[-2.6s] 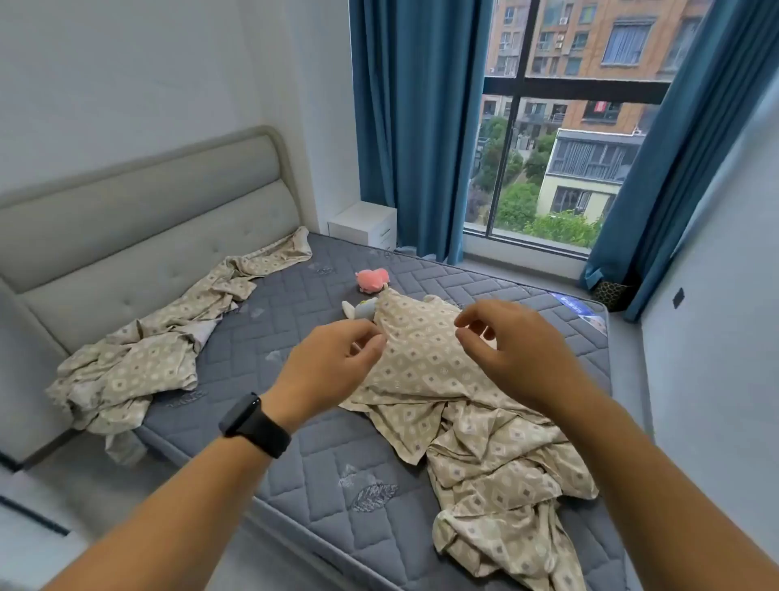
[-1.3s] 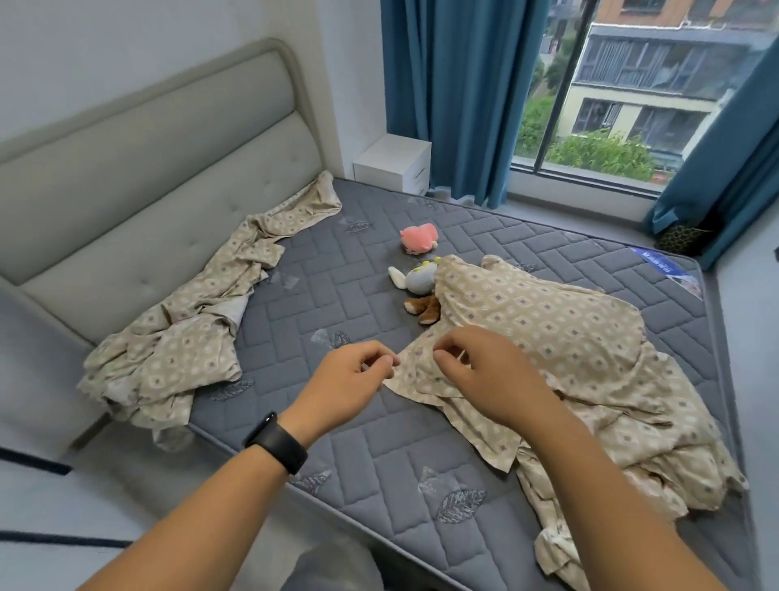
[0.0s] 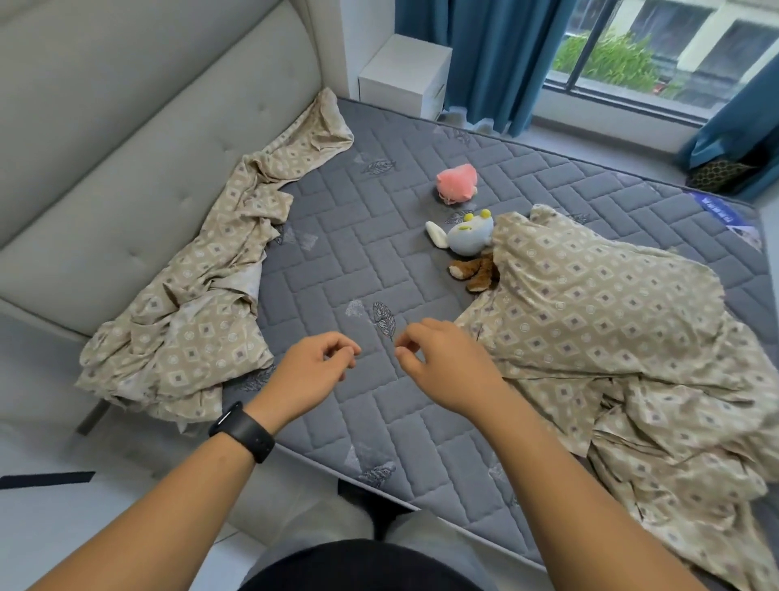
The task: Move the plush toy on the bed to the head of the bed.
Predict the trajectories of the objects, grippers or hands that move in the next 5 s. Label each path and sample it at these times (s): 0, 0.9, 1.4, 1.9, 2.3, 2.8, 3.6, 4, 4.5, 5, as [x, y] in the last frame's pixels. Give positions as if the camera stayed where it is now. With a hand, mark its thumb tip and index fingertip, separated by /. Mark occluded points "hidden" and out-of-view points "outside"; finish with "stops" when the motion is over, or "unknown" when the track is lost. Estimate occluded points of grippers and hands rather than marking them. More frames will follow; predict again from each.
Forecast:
beige patterned bed sheet: [219, 262] [219, 262] [208, 267] [187, 263] [189, 252] [207, 247] [272, 266] [295, 264] [283, 262] [246, 248]
left hand: [348, 349]/[359, 356] [130, 329]/[141, 330] [140, 320]/[144, 315] [143, 303]/[149, 305] [140, 309]/[126, 298] [194, 282]/[202, 282] [308, 344]/[309, 343] [427, 311]/[441, 304] [351, 333]/[361, 321] [235, 334]/[245, 333]
right hand: [401, 346]/[401, 349] [147, 305]/[153, 299] [120, 299]/[108, 276] [148, 289]/[167, 283] [175, 299]/[179, 301] [250, 263]/[258, 253] [393, 252]/[390, 248] [476, 290]/[467, 275] [397, 327]/[406, 297] [265, 329]/[270, 321]

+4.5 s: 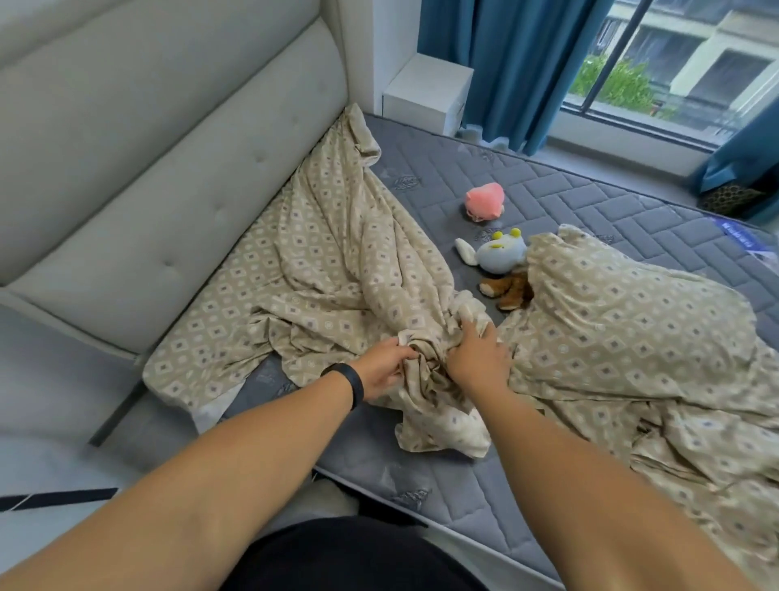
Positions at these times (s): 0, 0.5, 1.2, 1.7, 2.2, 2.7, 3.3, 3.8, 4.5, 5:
beige patterned bed sheet: [341, 280] [298, 263] [318, 281] [322, 291] [337, 306] [331, 294] stops
left hand: [415, 355]/[423, 342] [283, 350]/[291, 349] [274, 348]/[276, 353] [262, 410]/[268, 415] [305, 448]/[299, 453] [381, 416]/[387, 423] [516, 407]/[522, 414] [625, 420]/[635, 427] [600, 373]/[602, 376] [571, 370]/[571, 373]
right hand: [461, 349]/[466, 319] [319, 347]/[321, 339] [281, 337]/[284, 333] [289, 408]/[291, 402] [356, 424]/[349, 416] [417, 414]/[415, 413] [560, 415]/[550, 423] [665, 418]/[666, 430] [631, 350]/[630, 330] [617, 350]/[609, 338]

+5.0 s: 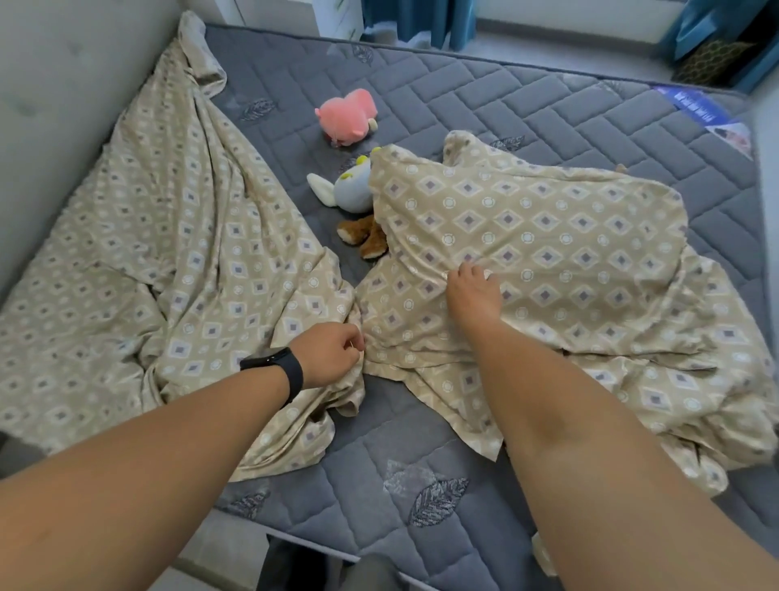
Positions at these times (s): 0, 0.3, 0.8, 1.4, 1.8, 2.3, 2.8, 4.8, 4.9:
beige patterned pillow: [523, 258] [515, 259] [477, 327] [442, 318] [370, 279] [191, 234] [120, 278] stops
beige patterned pillow: [450, 390] [450, 390] [450, 390] [450, 390] [450, 390] [450, 390] [450, 390] hidden [479, 272]
left hand: [350, 347]/[360, 349] [336, 347]/[345, 345] [394, 363]/[311, 341] [327, 398]/[266, 291] [151, 379]/[90, 319] outside outside [367, 417]/[374, 420] [365, 424]/[372, 426]
right hand: [465, 299]/[458, 283] [496, 285]/[489, 271] [454, 415]/[435, 423] [441, 398]/[451, 398] [309, 343]/[400, 321] outside/[7, 192] outside unknown

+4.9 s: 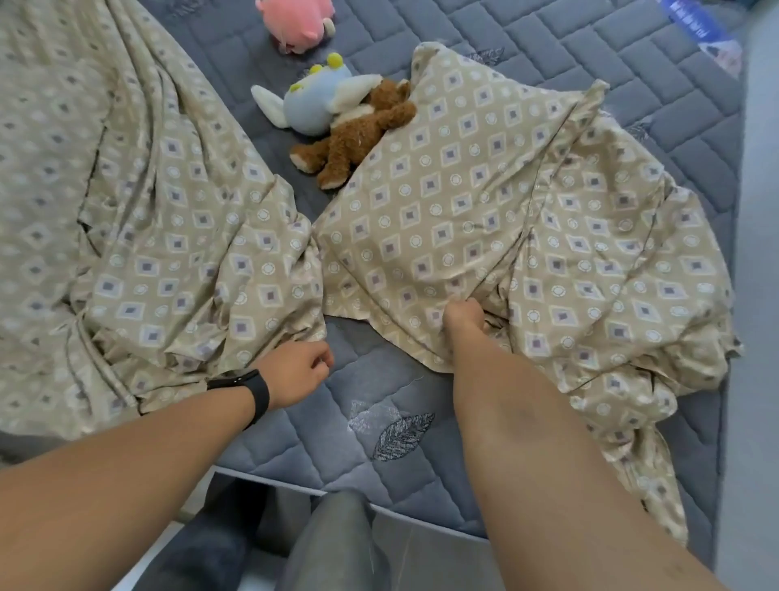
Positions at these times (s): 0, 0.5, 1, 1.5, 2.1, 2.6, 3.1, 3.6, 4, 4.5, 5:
beige patterned pillow: [448, 201] [431, 246] [424, 343] [458, 382] [455, 383] [484, 368] [463, 355] [394, 289] [274, 135] outside [78, 202]
left hand: [320, 363]/[329, 366] [282, 331]/[294, 332] [344, 417]/[305, 386] [362, 458]/[341, 440] [390, 496]/[358, 428] outside/[384, 459] [360, 511]/[365, 419] [165, 378]/[156, 323] outside outside outside
right hand: [464, 303]/[460, 310] [522, 278]/[531, 282] [663, 507]/[627, 387] [701, 546]/outside [614, 515]/[566, 453] outside/[757, 478] [579, 491]/[597, 481] [418, 365]/[498, 343] outside outside outside

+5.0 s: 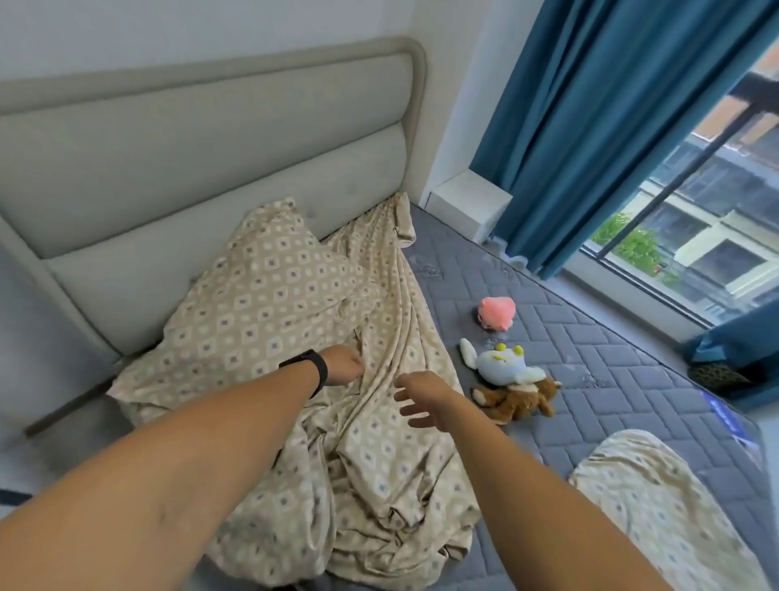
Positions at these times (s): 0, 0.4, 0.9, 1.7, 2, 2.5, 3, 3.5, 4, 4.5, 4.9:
beige patterned duvet cover: [669, 512] [669, 512] [669, 512] [669, 512] [669, 512] [669, 512] outside outside outside outside outside
left hand: [356, 365]/[352, 369] [474, 456]/[471, 459] outside outside outside outside outside outside outside outside outside
right hand: [396, 380]/[398, 388] [508, 479]/[502, 484] outside outside outside outside outside outside outside outside outside

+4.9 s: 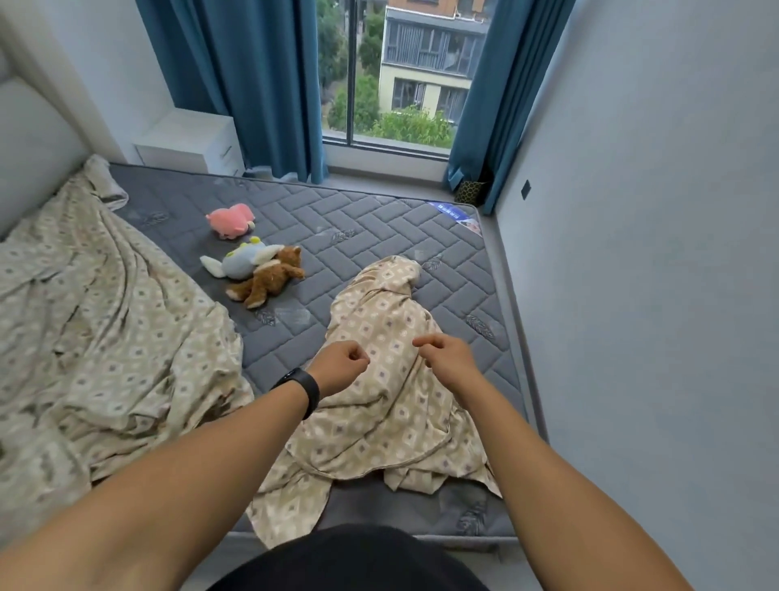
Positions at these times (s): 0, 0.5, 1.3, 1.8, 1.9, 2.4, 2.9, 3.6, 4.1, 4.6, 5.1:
beige patterned duvet cover: [377, 390] [377, 390] [363, 361] [370, 380] [377, 379] [413, 369] [425, 374] [397, 391] [399, 399] [418, 384] [422, 389]
left hand: [366, 360]/[365, 367] [300, 452]/[303, 456] [306, 397]/[311, 393] [342, 318]/[350, 302] [353, 309]/[354, 293] [430, 268]/[428, 252] [465, 358]/[451, 350] [408, 300]/[397, 282] [427, 268]/[413, 256] [424, 349]/[439, 311] [417, 297]/[415, 298]
right hand: [425, 348]/[411, 345] [353, 405]/[345, 404] [347, 430]/[340, 427] [428, 340]/[412, 326] [440, 294]/[426, 272] [450, 221]/[435, 213] [509, 225]/[505, 200] [418, 302]/[428, 292] [372, 319]/[400, 268] [453, 243]/[442, 241] [478, 292]/[489, 237]

